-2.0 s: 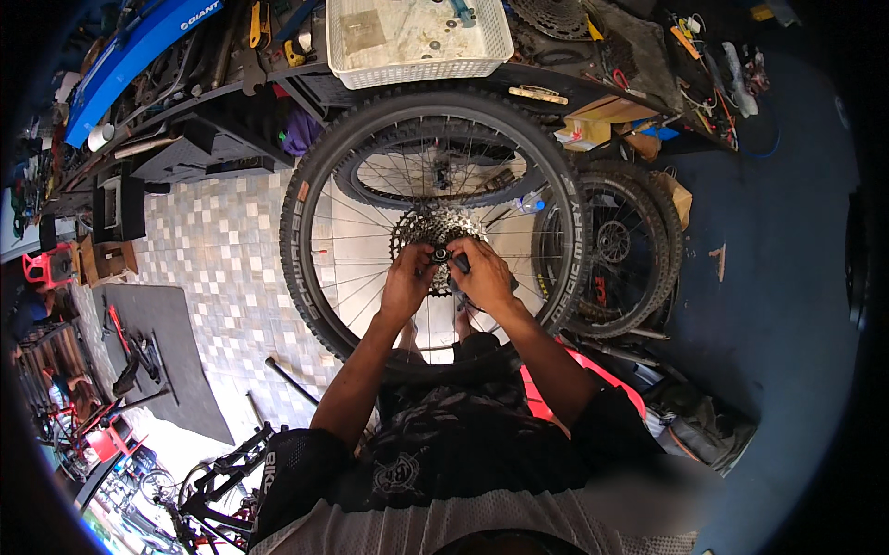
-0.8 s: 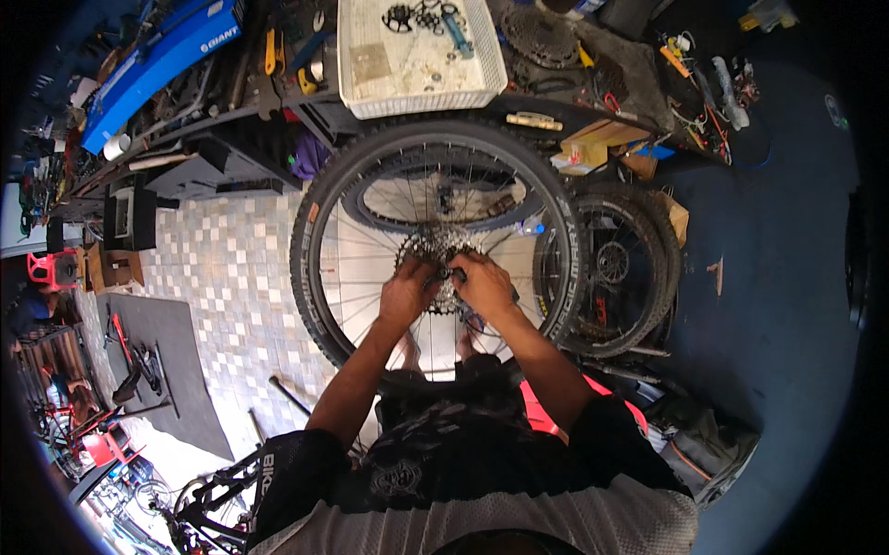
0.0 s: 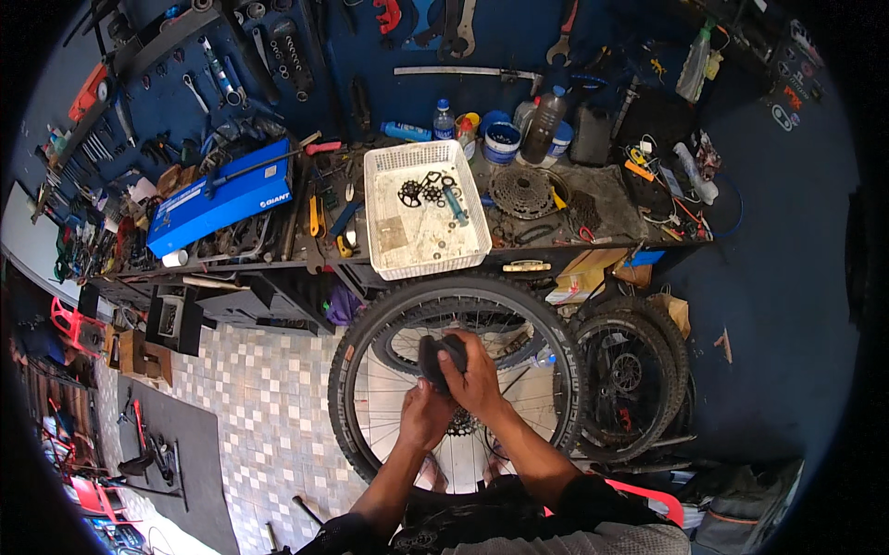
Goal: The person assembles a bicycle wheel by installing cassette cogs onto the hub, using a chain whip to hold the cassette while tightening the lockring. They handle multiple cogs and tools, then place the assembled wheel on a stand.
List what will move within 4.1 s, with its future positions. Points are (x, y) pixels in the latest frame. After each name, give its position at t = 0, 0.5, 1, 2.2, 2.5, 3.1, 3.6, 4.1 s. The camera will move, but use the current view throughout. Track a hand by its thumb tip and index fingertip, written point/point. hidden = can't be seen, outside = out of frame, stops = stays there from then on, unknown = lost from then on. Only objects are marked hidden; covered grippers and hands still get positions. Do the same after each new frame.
dark grey rag: (440, 359) (400, 226) (392, 223) (331, 197) (324, 195) stops
white plastic basket: (424, 207) (424, 207) (432, 215) (354, 180) (346, 177) (349, 184) stops
small black lockring: hidden hidden hidden (537, 206) (540, 285) (513, 346) (533, 381) (481, 387)
small lockring socket tool: hidden hidden hidden hidden hidden hidden (501, 226) (381, 394)
left hand: (416, 373)/(443, 355) (406, 217)/(395, 220) (411, 261)/(402, 243) (330, 236)/(313, 231) (317, 234)/(302, 222) (504, 247)/(501, 226) (507, 241)/(504, 229) (389, 395)/(378, 396)
right hand: (436, 363)/(446, 332) (448, 180)/(445, 171) (456, 176)/(453, 174) (535, 218)/(543, 215) (538, 297)/(546, 292) (509, 360)/(519, 339) (531, 395)/(537, 372) (486, 398)/(482, 378)

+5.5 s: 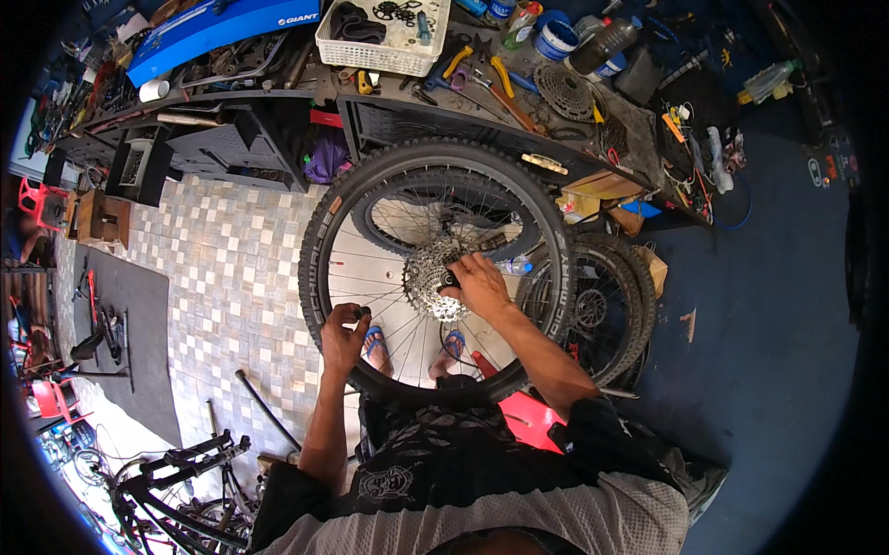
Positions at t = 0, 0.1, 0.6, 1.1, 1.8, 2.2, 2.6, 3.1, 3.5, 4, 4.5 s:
adjustable wrench with orange handle: (506, 101) (506, 101) (506, 101) (506, 101) (506, 101) (506, 101) (506, 101) (506, 101) (506, 101) (503, 94) (546, 132)
small lockring socket tool: (361, 314) (361, 314) (363, 316) (365, 314) (405, 298) (436, 275) (440, 271) hidden hidden hidden hidden
left hand: (367, 317)/(355, 308) (367, 318)/(356, 308) (368, 319)/(358, 311) (370, 318)/(361, 311) (412, 307)/(402, 295) (447, 290)/(440, 274) (444, 287)/(444, 274) (442, 289)/(441, 271) (449, 288)/(433, 274) (450, 294)/(435, 274) (448, 290)/(436, 268)
right hand: (447, 290)/(452, 269) (448, 289)/(449, 270) (448, 287)/(457, 275) (450, 283)/(452, 277) (445, 285)/(454, 273) (484, 293)/(499, 289) (505, 318)/(516, 316) (506, 258)/(515, 255) (514, 120)/(515, 108) (502, 117)/(508, 109) (532, 159)/(529, 147)

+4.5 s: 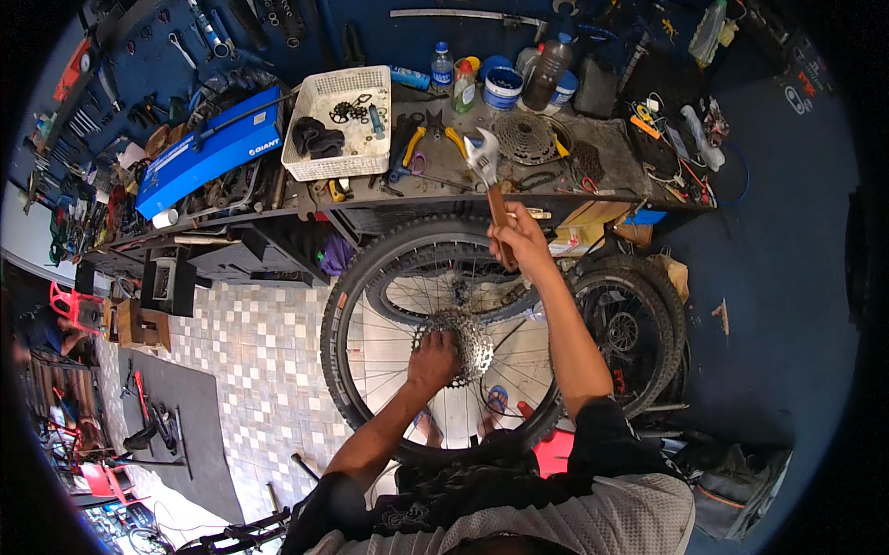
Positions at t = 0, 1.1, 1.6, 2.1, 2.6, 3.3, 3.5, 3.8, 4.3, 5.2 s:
adjustable wrench with orange handle: (495, 197) (505, 354) (497, 341) (488, 320) (488, 323) (484, 375) (486, 368) (489, 357) (487, 369) (491, 357)
left hand: (459, 357)/(445, 339) (447, 358)/(448, 356) (427, 349)/(408, 343) (453, 353)/(402, 333) stops
right hand: (497, 222)/(493, 211) (495, 345)/(503, 364) (476, 348)/(491, 353) (464, 340)/(476, 336) (461, 349)/(480, 336) (462, 359)/(466, 368) (466, 359)/(470, 366) (467, 358)/(473, 361) (459, 358)/(464, 359) (458, 356)/(469, 362)

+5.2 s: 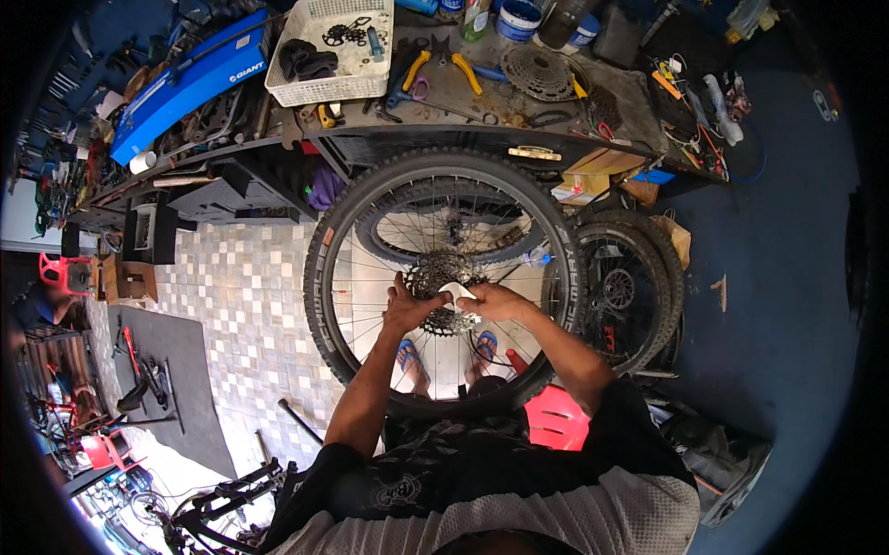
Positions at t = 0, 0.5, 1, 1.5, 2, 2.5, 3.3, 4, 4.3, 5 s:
adjustable wrench with orange handle: (489, 305) (495, 312) (482, 332) (463, 342) (486, 334) (487, 318) (480, 329) (472, 335) (479, 327) (473, 306)
small lockring socket tool: (447, 296) (448, 300) (447, 302) (449, 301) (458, 311) (450, 301) (449, 299) (450, 301) (449, 301) hidden
left hand: (449, 300)/(393, 275) (452, 303)/(394, 278) (449, 306)/(394, 280) (450, 307)/(395, 281) (449, 308)/(398, 278) (450, 307)/(398, 280) (450, 305)/(397, 278) (452, 305)/(397, 280) (449, 305)/(396, 280) (417, 287)/(415, 289)
right hand: (454, 301)/(464, 308) (501, 319)/(516, 336) (488, 343)/(488, 358) (459, 350)/(455, 366) (477, 327)/(480, 334) (459, 308)/(475, 306) (454, 311)/(462, 316) (453, 317)/(455, 317) (455, 310)/(465, 318) (438, 295)/(467, 288)

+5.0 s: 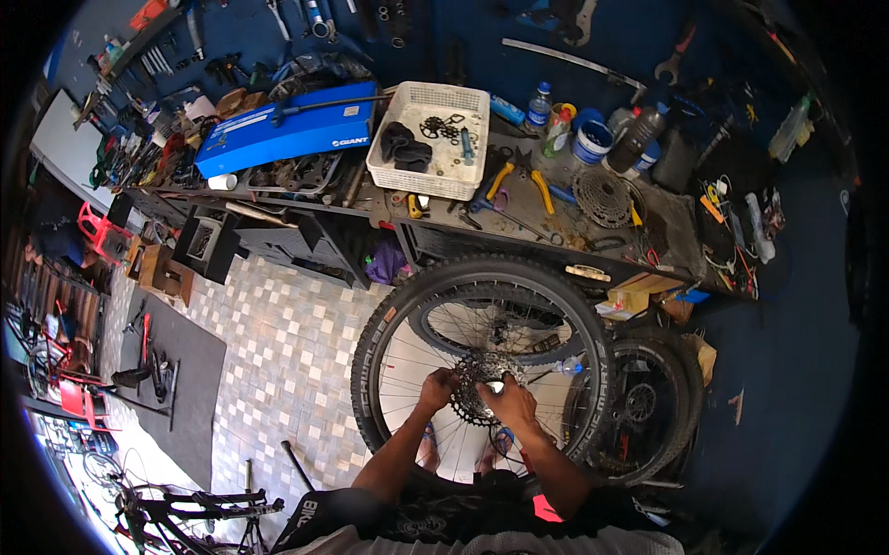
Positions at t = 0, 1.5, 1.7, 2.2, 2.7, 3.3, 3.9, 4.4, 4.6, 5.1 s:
adjustable wrench with orange handle: (507, 402) (533, 410) (537, 414) (537, 413) (537, 414) (534, 420) (520, 405) (515, 400) (522, 403) (522, 426)
left hand: (457, 376)/(455, 377) (450, 376)/(450, 379) (451, 378)/(450, 380) (450, 380)/(448, 383) (450, 379)/(447, 380) (486, 400)/(484, 378) (480, 393)/(483, 379) (479, 390)/(476, 381) (486, 389)/(478, 381) (459, 385)/(458, 378)
right hand: (478, 388)/(504, 386) (525, 395)/(529, 406) (527, 397)/(530, 409) (527, 394)/(532, 406) (527, 395)/(532, 407) (521, 399)/(526, 409) (489, 389)/(505, 386) (482, 381)/(500, 387) (497, 380)/(507, 385) (510, 417)/(514, 413)

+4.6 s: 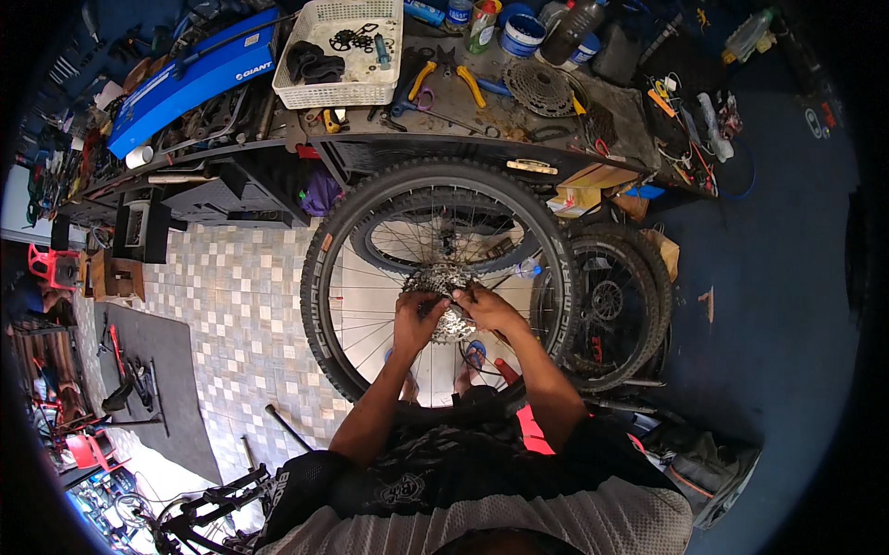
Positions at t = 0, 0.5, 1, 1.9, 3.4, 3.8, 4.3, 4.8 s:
adjustable wrench with orange handle: (483, 312) (489, 337) (471, 326) (487, 316) (472, 344) (469, 346) (455, 353) (479, 328)
left hand: (443, 304)/(433, 296) (414, 304)/(412, 297) (406, 310)/(407, 303) (448, 311)/(395, 269) (447, 313)/(401, 275) (444, 313)/(400, 276) (442, 315)/(401, 278) (445, 311)/(423, 282)
right hand: (453, 291)/(465, 295) (475, 329)/(478, 325) (458, 326)/(465, 319) (461, 312)/(471, 316) (474, 353)/(475, 353) (470, 353)/(473, 368) (452, 364)/(448, 375) (482, 341)/(490, 339)

